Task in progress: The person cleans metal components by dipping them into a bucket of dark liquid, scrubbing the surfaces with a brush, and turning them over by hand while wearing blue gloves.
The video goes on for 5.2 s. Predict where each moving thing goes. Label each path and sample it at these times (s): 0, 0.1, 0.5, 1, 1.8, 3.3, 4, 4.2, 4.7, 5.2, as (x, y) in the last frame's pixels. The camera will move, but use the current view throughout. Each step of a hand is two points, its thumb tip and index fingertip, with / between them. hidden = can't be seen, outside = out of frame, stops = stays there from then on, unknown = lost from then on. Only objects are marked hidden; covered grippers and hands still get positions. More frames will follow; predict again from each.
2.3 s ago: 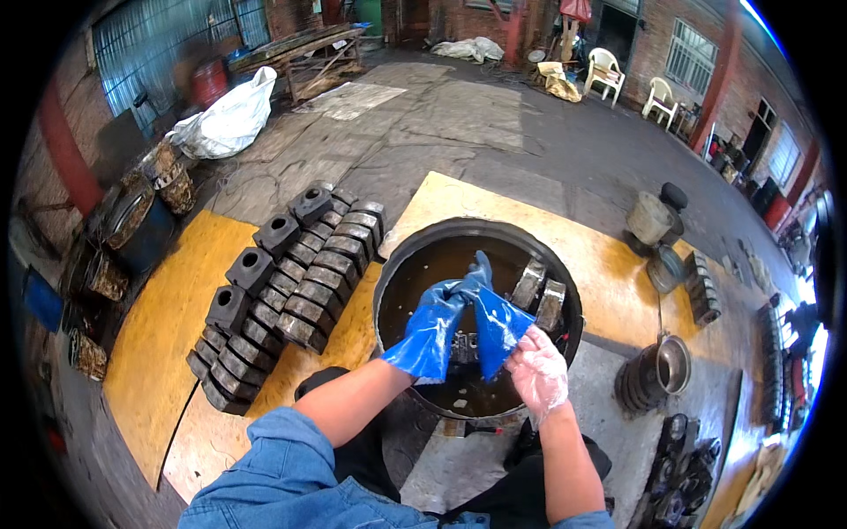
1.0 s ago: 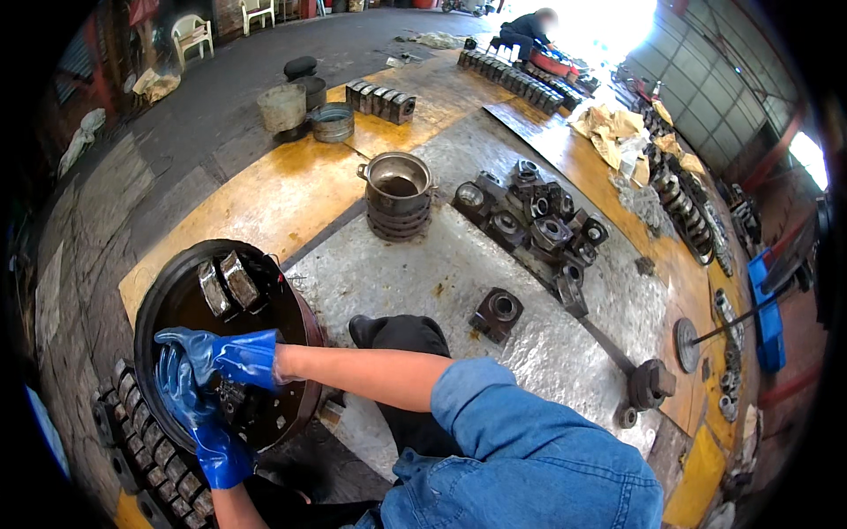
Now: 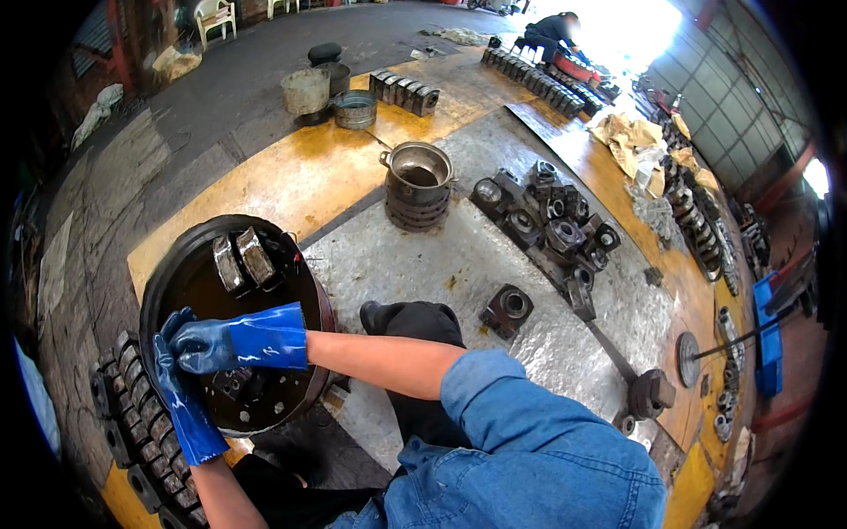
paintbrush with red-tipped black handle: (285, 251) (285, 251) (285, 251) hidden hidden (311, 257) (279, 281) (268, 290) (237, 318) (225, 305)
left hand: (163, 336)/(182, 316) (162, 337)/(183, 318) (161, 343)/(192, 326) (209, 342)/(224, 324) (135, 350)/(137, 332) (253, 390)/(227, 362) (249, 349)/(241, 339) (243, 335)/(226, 318) (227, 325)/(229, 316) (224, 329)/(219, 316)
right hand: (216, 371)/(195, 355) (211, 373)/(192, 360) (199, 372)/(192, 374) (223, 384)/(213, 381) (245, 281)/(259, 300) (331, 280)/(330, 276) (286, 281)/(295, 276) (264, 279)/(271, 273) (254, 315)/(247, 300) (239, 276)/(234, 262)

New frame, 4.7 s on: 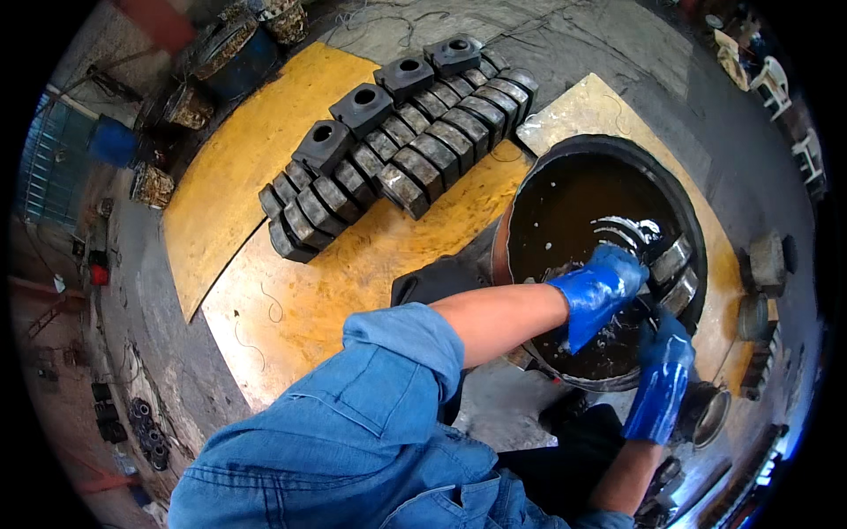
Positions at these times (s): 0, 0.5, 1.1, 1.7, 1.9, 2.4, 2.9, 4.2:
metal block with drilled holes: hidden hidden (617, 310) (596, 299) (596, 299) (596, 299) (596, 301) (594, 289)
paintbrush with red-tipped black handle: (647, 305) (660, 291) (662, 303) (650, 313) (648, 315) (645, 317) (647, 317) (621, 289)
left hand: (632, 283)/(636, 279) (631, 282)/(640, 272) (620, 302)/(637, 267) (569, 306)/(586, 276) (568, 307)/(586, 274) (565, 305)/(585, 274) (566, 304)/(594, 268) (576, 309)/(597, 256)
right hand: (647, 325)/(657, 310) (685, 310)/(691, 295) (681, 312)/(674, 302) (645, 316)/(648, 304) (642, 318)/(646, 306) (640, 320)/(643, 306) (638, 320)/(643, 306) (631, 275)/(631, 264)

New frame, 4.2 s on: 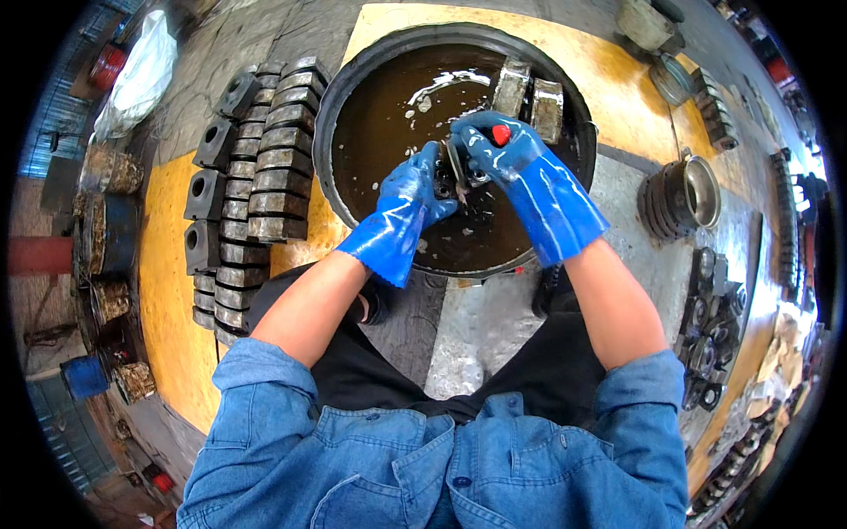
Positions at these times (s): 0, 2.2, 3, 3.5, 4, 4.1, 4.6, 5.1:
paintbrush with red-tipped black handle: (467, 156) (554, 94) stops
bent metal rod pick: hidden hidden (598, 172) (558, 155) (492, 153) (485, 153) (478, 172) (495, 162)
left hand: (453, 205)/(432, 146) (453, 205)/(432, 157) (448, 210)/(428, 158) (445, 193)/(414, 133) (452, 163)/(457, 144) (437, 159)/(450, 141) (454, 157)/(471, 133) (443, 217)/(422, 154)
right hand: (460, 137)/(456, 127) (601, 131)/(613, 131) (610, 149)/(614, 157) (621, 164)/(604, 149) (523, 149)/(511, 144) (521, 157)/(510, 152) (496, 194)/(486, 187) (512, 176)/(512, 174)

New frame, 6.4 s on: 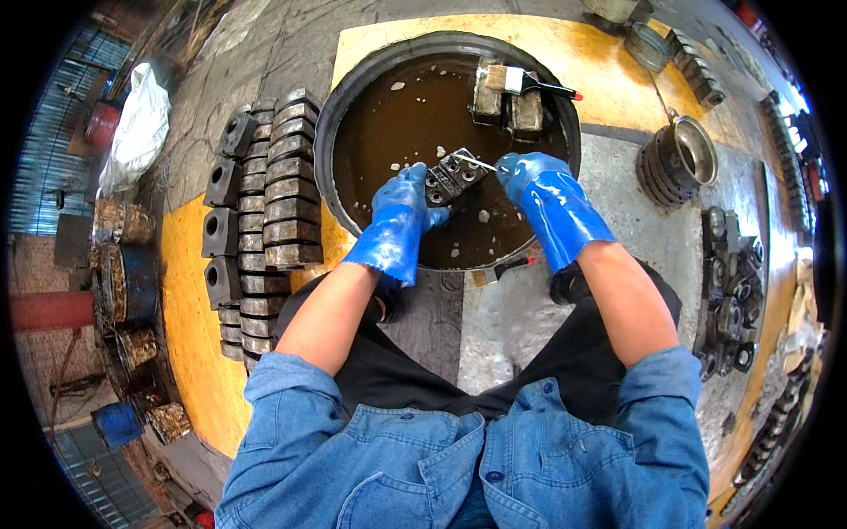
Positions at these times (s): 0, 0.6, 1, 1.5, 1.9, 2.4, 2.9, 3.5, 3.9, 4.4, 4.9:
metal block with drilled holes: (451, 177) (455, 176) (455, 178) (457, 177) (455, 174) (455, 174) (454, 175) (454, 177) (447, 163) (429, 160) (435, 159)
bent metal rod pick: (479, 163) (484, 162) (489, 162) (490, 158) (476, 164) (473, 169) (476, 174) (476, 178) (507, 144) (495, 147) (503, 150)
left hand: (444, 214)/(420, 167) (448, 213)/(430, 176) (445, 213)/(429, 176) (445, 212)/(429, 170) (450, 205)/(417, 159) (451, 207)/(417, 158) (451, 207)/(417, 160) (448, 210)/(418, 164) (438, 179)/(415, 143) (407, 141)/(414, 151) (423, 147)/(428, 153)
right hand: (507, 174)/(507, 175) (498, 185)/(500, 185) (508, 183)/(509, 185) (506, 179)/(509, 181) (495, 184)/(493, 188) (488, 187)/(492, 189) (494, 192)/(501, 201) (494, 193)/(498, 204) (526, 168)/(524, 178) stops

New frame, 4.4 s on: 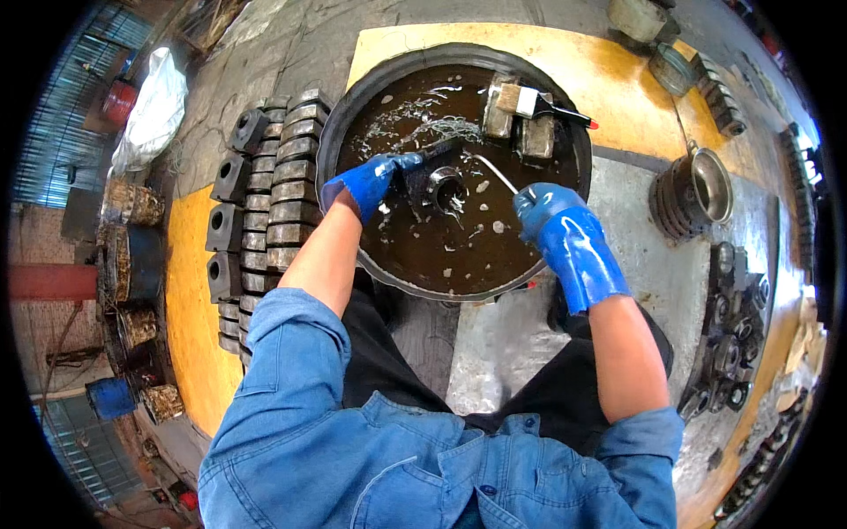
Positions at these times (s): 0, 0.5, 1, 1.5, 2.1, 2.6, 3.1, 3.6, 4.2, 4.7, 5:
metal block with drilled holes: (431, 179) (438, 178) (476, 191) (478, 191) (479, 191) (472, 192) (463, 196) (469, 193) stops
bent metal rod pick: (498, 173) (505, 177) (492, 181) (498, 195) (501, 198) (502, 214) (489, 201) (485, 215) (490, 212) (515, 195) (514, 200)
left hand: (409, 159)/(417, 168) (425, 166)/(431, 171) (467, 217)/(447, 166) (468, 219)/(445, 174) (472, 218)/(461, 184) (467, 219)/(452, 186) (458, 225)/(435, 182) (464, 222)/(440, 178) (466, 222)/(447, 183) (454, 213)/(443, 182) (458, 217)/(445, 183)
right hand: (520, 201)/(523, 208) (522, 199)/(527, 205) (513, 206)/(515, 217) (514, 222)/(518, 226) (514, 228)/(519, 229) (514, 230)/(520, 238) (505, 233)/(511, 246) (499, 242)/(505, 251) (501, 242)/(504, 252) (527, 217)/(531, 227) (529, 227)/(531, 225)

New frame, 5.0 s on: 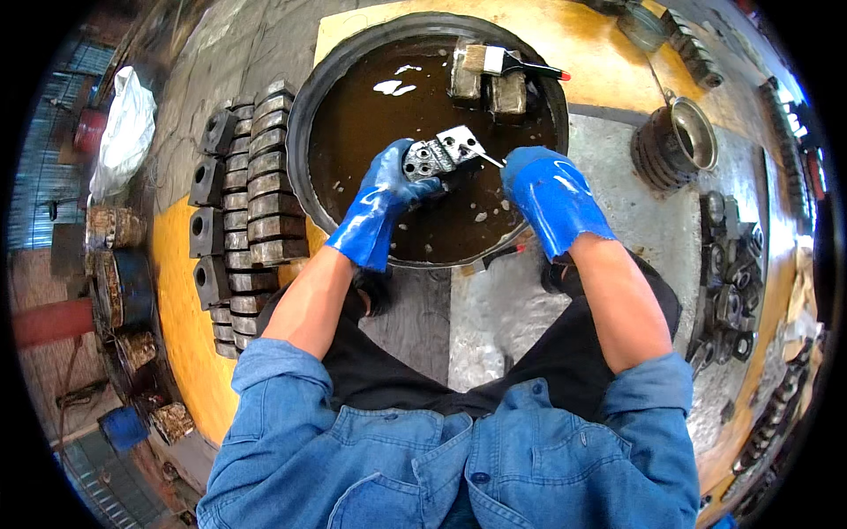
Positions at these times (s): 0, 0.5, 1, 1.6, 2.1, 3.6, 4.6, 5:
bent metal rod pick: (490, 159) (482, 164) (483, 140) (486, 146) (479, 148) (464, 121) hidden hidden
right hand: (509, 184)/(511, 182) (509, 192)/(512, 190) (501, 159)/(510, 170) (505, 164)/(513, 171) (500, 174)/(505, 179) (485, 143)/(493, 152) (598, 123)/(607, 121) (561, 86)/(567, 91)

